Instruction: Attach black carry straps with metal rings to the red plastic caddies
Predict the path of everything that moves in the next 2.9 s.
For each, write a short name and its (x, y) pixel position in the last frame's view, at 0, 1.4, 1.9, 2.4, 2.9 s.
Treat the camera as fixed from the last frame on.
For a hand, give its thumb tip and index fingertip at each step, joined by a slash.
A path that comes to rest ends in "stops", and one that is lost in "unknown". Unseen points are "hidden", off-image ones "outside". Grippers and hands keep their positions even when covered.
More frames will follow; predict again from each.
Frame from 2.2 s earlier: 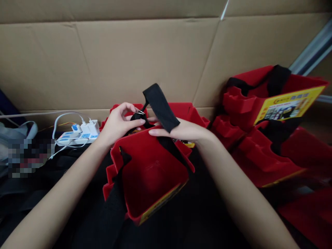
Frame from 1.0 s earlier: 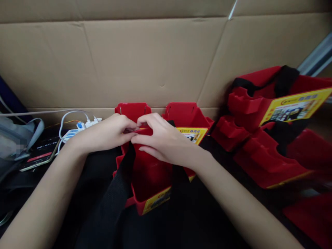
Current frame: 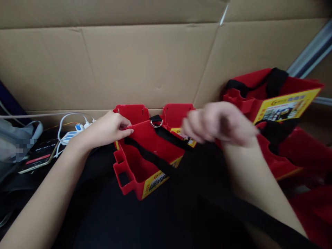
red plastic caddy with yellow label: (148, 159) (146, 161) (130, 174) (132, 174) (133, 179)
black strap with metal rings: hidden (170, 150) (153, 170) (187, 113) (175, 162)
left hand: (131, 130)/(126, 134) (132, 133)/(126, 137) (125, 137)/(123, 139) (136, 142)/(130, 144) (136, 143)/(131, 143)

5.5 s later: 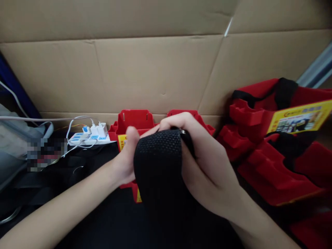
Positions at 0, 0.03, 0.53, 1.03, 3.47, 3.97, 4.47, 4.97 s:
red plastic caddy with yellow label: (136, 185) (136, 185) (136, 185) (172, 115) (196, 105) stops
black strap with metal rings: (161, 166) (166, 163) (92, 143) (102, 161) (87, 149) stops
red plastic caddy with yellow label: (315, 232) (315, 232) (315, 232) (315, 232) (230, 212) (160, 168) (154, 164) (153, 167)
black strap with metal rings: hidden hidden hidden hidden (228, 176) (161, 151) (159, 148) (175, 138)
right hand: (161, 137)/(156, 138) (162, 140)/(159, 137) (171, 178)/(152, 140) (214, 152)/(209, 145) (184, 236)/(176, 185) (178, 156)/(172, 140) (170, 132)/(165, 128) (210, 100)/(201, 99)

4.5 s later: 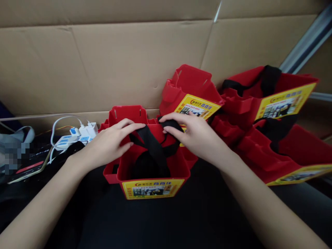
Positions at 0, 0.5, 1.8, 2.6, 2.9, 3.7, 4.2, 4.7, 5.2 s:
black strap with metal rings: (155, 145) (171, 133) (160, 133) stops
left hand: (130, 140)/(145, 126) (133, 132)/(133, 126) (148, 128)/(145, 140) (147, 145)/(146, 149) (144, 139)/(145, 139) (141, 137)/(144, 141) (150, 148)/(153, 139) (147, 142)/(151, 137) (145, 144)/(146, 142)
right hand: (165, 127)/(160, 123) (206, 90)/(196, 89) (151, 151)/(145, 146) (153, 140)/(152, 143) (152, 143)/(151, 138) (161, 141)/(160, 143) (157, 144)/(157, 146) (155, 144)/(160, 148) (153, 148)/(156, 151)

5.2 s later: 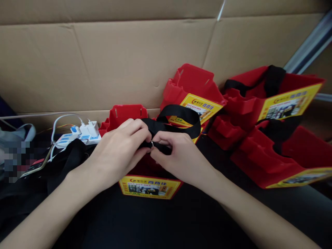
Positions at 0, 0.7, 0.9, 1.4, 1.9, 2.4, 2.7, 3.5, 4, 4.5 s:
black strap with metal rings: (162, 131) (159, 132) (159, 133) (159, 132) (143, 136) (158, 136) (157, 137) (173, 128) (159, 134) (166, 132)
left hand: (145, 143)/(146, 141) (144, 148)/(139, 139) (145, 149)/(137, 153) (152, 152)/(143, 151) (107, 122)/(105, 124) (161, 167)/(162, 126) (157, 148)/(158, 132) (108, 102)/(110, 104) (160, 147)/(155, 133) (140, 159)/(146, 147)
right hand: (154, 147)/(157, 150) (161, 142)/(163, 148) (162, 142)/(164, 149) (162, 146)/(162, 151) (169, 144)/(169, 148) (172, 139)/(170, 129) (165, 137)/(167, 129) unknown

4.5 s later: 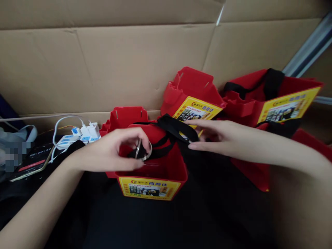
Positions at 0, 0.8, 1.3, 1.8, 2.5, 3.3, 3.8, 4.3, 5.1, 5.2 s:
red plastic caddy with yellow label: (151, 167) (148, 196) (148, 199) (139, 200) (151, 181) (156, 182) (151, 178) (156, 176) (154, 169) (156, 174)
black strap with metal rings: (166, 135) (187, 151) (187, 164) (182, 157) (178, 147) (142, 185) (155, 198) (185, 189) (135, 208) (181, 181)
left hand: (140, 161)/(147, 150) (139, 151)/(150, 138) (140, 153)/(150, 143) (136, 152)/(148, 143) (130, 148)/(136, 144) (132, 144)/(134, 141) (132, 148)/(136, 141) (135, 149)/(137, 142) (131, 148)/(137, 142) (131, 147)/(136, 141)
right hand: (187, 141)/(183, 124) (210, 97)/(209, 99) (208, 134)/(194, 126) (217, 131)/(207, 107) (150, 187)/(154, 199) (134, 148)/(135, 153) (156, 201)/(173, 210) outside outside outside

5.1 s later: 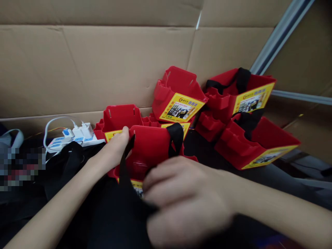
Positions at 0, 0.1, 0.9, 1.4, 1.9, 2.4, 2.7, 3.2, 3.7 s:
red plastic caddy with yellow label: (149, 160) (151, 165) (145, 167) (142, 167) stops
black strap with metal rings: (135, 194) (173, 166) (191, 142) (197, 144) (184, 154) (194, 142) (176, 156) (185, 156) (181, 161)
left hand: (127, 143)/(132, 137) (127, 143)/(131, 137) (127, 141)/(130, 136) (124, 139)/(126, 133) stops
right hand: (155, 224)/(147, 225) (171, 248)/(154, 248) (206, 115)/(200, 118) (245, 123)/(238, 120) (211, 139)/(206, 127) (202, 126)/(206, 124) (173, 147)/(165, 144) (195, 150)/(181, 137) (197, 151)/(187, 148)

